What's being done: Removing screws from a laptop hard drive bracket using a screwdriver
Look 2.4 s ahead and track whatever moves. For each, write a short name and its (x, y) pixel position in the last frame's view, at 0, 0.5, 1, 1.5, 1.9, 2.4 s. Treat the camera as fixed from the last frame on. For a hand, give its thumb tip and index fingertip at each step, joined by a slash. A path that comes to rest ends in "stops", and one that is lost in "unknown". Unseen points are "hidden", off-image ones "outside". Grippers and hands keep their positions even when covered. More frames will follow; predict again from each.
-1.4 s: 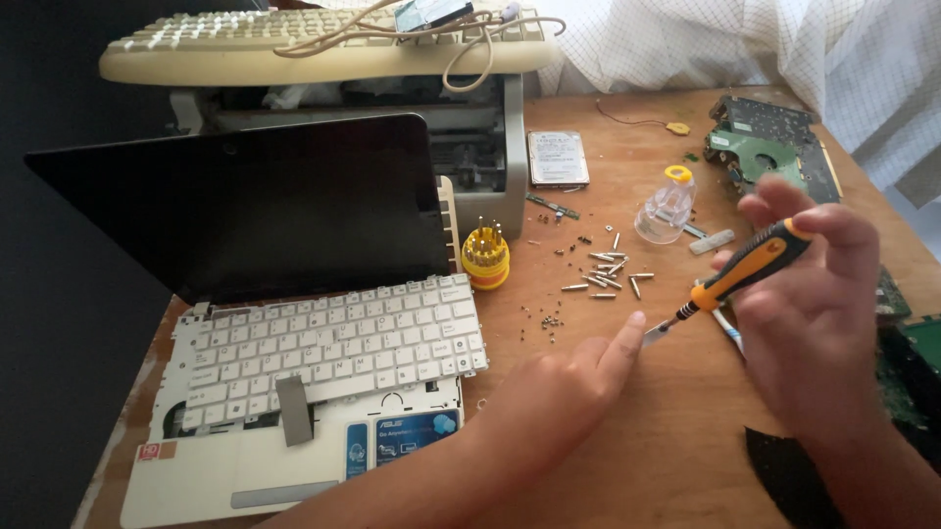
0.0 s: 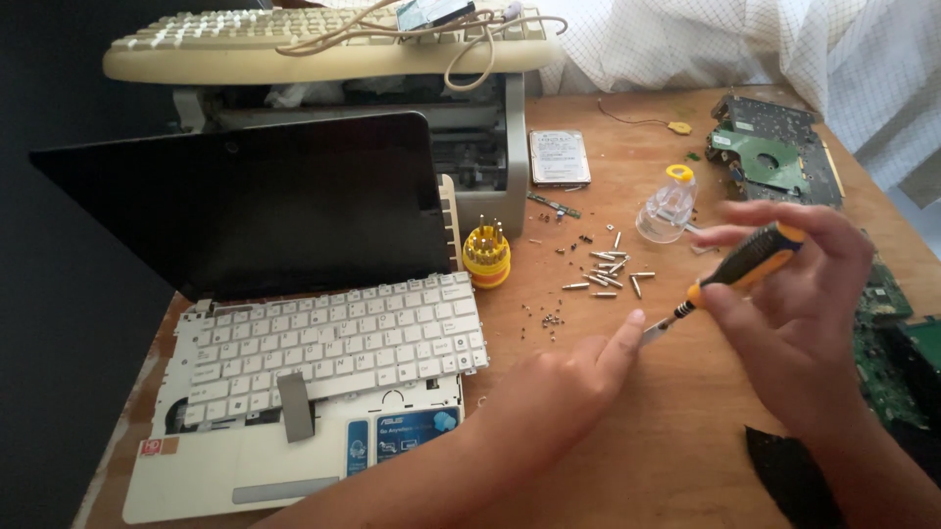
orange and black screwdriver: (735, 272) (738, 279) (744, 273) (745, 269) (750, 256) (729, 284)
right hand: (706, 291)/(784, 222) (685, 306)/(781, 235) (705, 302)/(773, 216) (724, 287)/(778, 188) (703, 288)/(789, 175) (705, 312)/(686, 280)

